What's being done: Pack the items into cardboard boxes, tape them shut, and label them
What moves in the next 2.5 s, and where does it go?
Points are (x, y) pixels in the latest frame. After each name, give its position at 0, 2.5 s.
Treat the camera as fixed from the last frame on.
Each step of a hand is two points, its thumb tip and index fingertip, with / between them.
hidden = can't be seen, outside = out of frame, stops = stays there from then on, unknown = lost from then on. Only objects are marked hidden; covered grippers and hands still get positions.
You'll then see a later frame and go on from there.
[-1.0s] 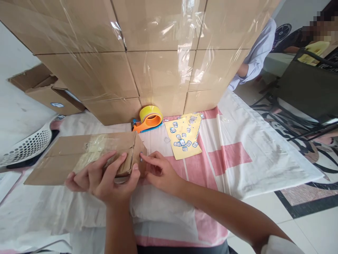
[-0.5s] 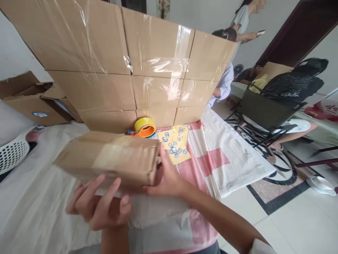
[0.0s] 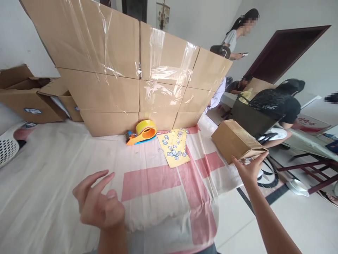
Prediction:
open cardboard box: (27, 97) outside
left hand: (112, 190)/(116, 179) outside
right hand: (231, 156)/(268, 153) (178, 199)/(183, 205)

